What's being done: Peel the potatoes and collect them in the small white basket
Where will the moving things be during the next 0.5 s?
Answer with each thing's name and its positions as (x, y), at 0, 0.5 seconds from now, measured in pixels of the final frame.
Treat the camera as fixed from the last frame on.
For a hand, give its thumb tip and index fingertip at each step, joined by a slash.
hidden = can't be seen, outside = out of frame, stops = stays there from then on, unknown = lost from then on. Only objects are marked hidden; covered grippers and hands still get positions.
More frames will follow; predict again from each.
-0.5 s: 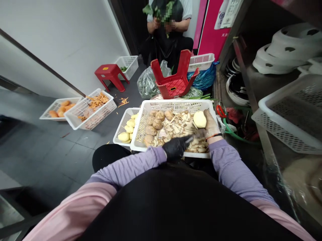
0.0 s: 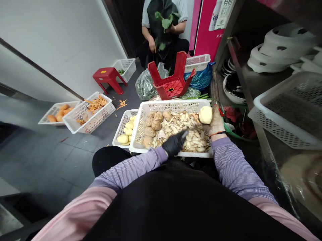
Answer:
metal vegetable peeler: (190, 131) (186, 115)
left hand: (188, 133)/(189, 128) (187, 127)/(186, 119)

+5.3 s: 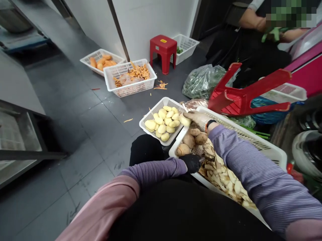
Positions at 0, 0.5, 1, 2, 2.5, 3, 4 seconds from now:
metal vegetable peeler: hidden (227, 149) (227, 143) (217, 138) (209, 141) (238, 168) (227, 146)
potato: hidden hidden hidden hidden (197, 162) (252, 184) (254, 177)
right hand: (183, 113)/(184, 115) (255, 132)/(246, 135) (248, 143)/(241, 145) (201, 159)/(200, 157) (200, 172)/(199, 158) (242, 190)/(240, 178) (253, 183)/(257, 169)

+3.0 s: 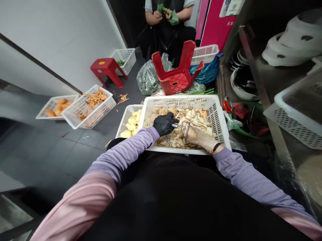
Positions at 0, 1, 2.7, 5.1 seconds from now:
metal vegetable peeler: (182, 127) (172, 117) (178, 118) (204, 113)
potato: (190, 132) (189, 127) (192, 125) (208, 118)
left hand: (174, 126)/(176, 123) (170, 116)/(170, 116) (171, 118)/(173, 118) (200, 124)/(199, 111)
right hand: (185, 140)/(184, 133) (191, 131)/(189, 120) (198, 126)/(192, 123) (215, 108)/(207, 110)

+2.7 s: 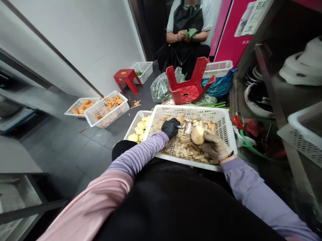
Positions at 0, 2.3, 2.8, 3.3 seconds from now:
metal vegetable peeler: (185, 127) (212, 125) (206, 123) (211, 131)
potato: (198, 135) (216, 131) (219, 129) (214, 135)
left hand: (178, 126)/(180, 126) (206, 135)/(207, 122) (202, 140)/(202, 127) (202, 141)/(204, 128)
right hand: (203, 137)/(198, 134) (225, 121)/(215, 123) (226, 120)/(218, 121) (222, 121)/(214, 125)

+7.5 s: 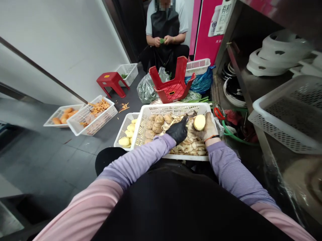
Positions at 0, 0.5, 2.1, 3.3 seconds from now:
metal vegetable peeler: (190, 116) (193, 114) (193, 124) (195, 117)

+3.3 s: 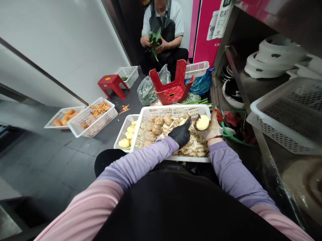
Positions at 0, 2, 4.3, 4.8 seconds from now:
metal vegetable peeler: (194, 118) (189, 133) (169, 141) (167, 141)
left hand: (189, 133)/(190, 121) (183, 145)/(184, 133) (161, 144)/(163, 143) (160, 139)/(162, 139)
right hand: (211, 112)/(203, 113) (206, 117)/(199, 119) unknown

